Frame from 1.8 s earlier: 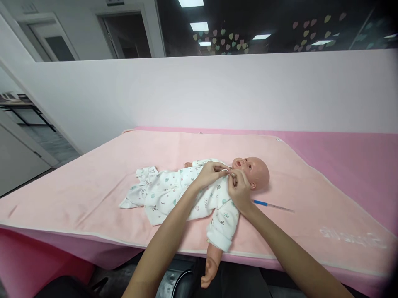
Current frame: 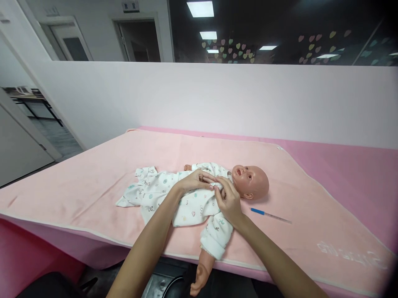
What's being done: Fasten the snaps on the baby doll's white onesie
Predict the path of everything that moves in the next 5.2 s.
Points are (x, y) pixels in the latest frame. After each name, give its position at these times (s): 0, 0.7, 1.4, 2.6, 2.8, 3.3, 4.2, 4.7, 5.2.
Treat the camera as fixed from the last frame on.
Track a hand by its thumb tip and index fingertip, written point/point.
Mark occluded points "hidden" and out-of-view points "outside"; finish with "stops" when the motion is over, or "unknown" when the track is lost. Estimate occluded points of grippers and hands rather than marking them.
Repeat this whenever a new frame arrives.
left hand: (214, 189)/(220, 182) (214, 189)/(215, 185) (215, 190)/(215, 185) (195, 197)/(198, 194) (195, 194)/(196, 192) (195, 192)/(199, 190) (198, 194)/(200, 193) (198, 192)/(199, 191) (209, 169)/(208, 169)
right hand: (218, 189)/(216, 179) (219, 188)/(215, 185) stops

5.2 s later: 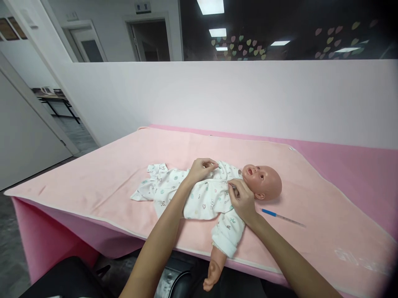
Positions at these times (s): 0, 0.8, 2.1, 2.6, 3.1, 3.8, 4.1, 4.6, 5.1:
glass thermometer with blue end: (282, 218) (282, 218) (275, 217) (282, 218) (245, 169) hidden hidden hidden hidden
left hand: (219, 167)/(218, 167) (232, 182)/(233, 180) (215, 160)/(219, 160) (214, 160)/(211, 169) (209, 155)/(215, 160) (217, 174)/(223, 162) (183, 182)/(197, 172) (219, 161)/(223, 156) (220, 163)/(213, 166)
right hand: (232, 187)/(227, 184) (236, 185)/(231, 179) (287, 218)/(286, 213) (303, 233)/(301, 233) (270, 174)/(267, 171) (225, 163)/(225, 165) (243, 175)/(238, 174) (267, 168)/(265, 166) (273, 168)/(259, 169)

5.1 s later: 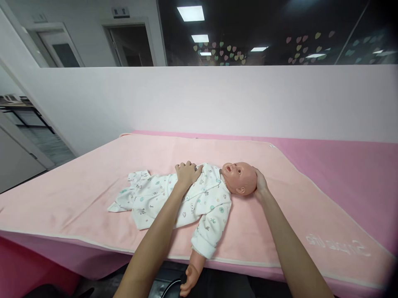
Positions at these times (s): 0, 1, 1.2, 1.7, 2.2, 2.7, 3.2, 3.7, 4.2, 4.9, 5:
right hand: (251, 166)/(239, 168) (252, 166)/(246, 166) (269, 164)/(261, 162) (250, 165)/(244, 166) (250, 166)/(245, 168) (255, 169)/(253, 169) (266, 169)/(269, 166) (250, 166)/(247, 170) (251, 167)/(248, 167) (251, 166)/(248, 171) (251, 168)/(249, 171)

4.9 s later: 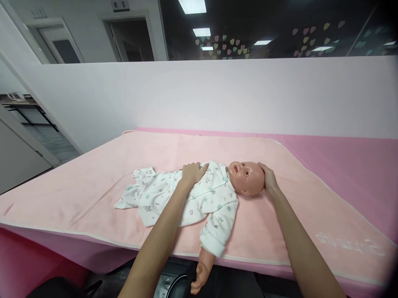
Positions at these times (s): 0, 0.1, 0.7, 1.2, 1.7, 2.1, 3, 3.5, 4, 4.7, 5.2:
glass thermometer with blue end: hidden hidden hidden hidden hidden hidden hidden hidden (187, 140) (193, 144) (254, 219)
left hand: (208, 164)/(201, 170) (208, 164)/(201, 170) (209, 164)/(201, 170) (208, 164)/(201, 169) (220, 164)/(222, 162) (218, 165)/(220, 164) (204, 161)/(206, 156) (205, 160)/(206, 156) (213, 163)/(216, 164) (223, 181)/(224, 178) (223, 179)/(221, 176)
right hand: (258, 164)/(255, 168) (258, 165)/(256, 169) (269, 164)/(266, 163) (258, 163)/(253, 166) (259, 163)/(253, 163) (260, 163)/(256, 165) (213, 165)/(213, 165) (217, 166)/(216, 164) (217, 135)/(213, 138) (228, 138)/(224, 137) (275, 225)/(276, 225)

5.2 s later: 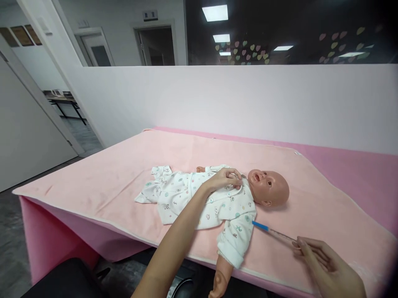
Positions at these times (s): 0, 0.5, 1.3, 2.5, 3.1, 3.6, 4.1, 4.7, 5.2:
glass thermometer with blue end: (275, 233) (275, 236) (280, 240) (280, 240) (280, 240) hidden hidden hidden hidden
left hand: (244, 185)/(241, 182) (243, 185)/(242, 183) (242, 180)/(239, 179) (231, 182)/(233, 179) (229, 180)/(231, 175) (229, 178)/(230, 173) (239, 185)/(243, 186) stops
right hand: (301, 243)/(300, 243) (305, 268)/(288, 255) (231, 196)/(222, 191) (233, 199)/(225, 193) (236, 195)/(231, 192) (236, 190)/(230, 185) (242, 190)/(234, 186) stops

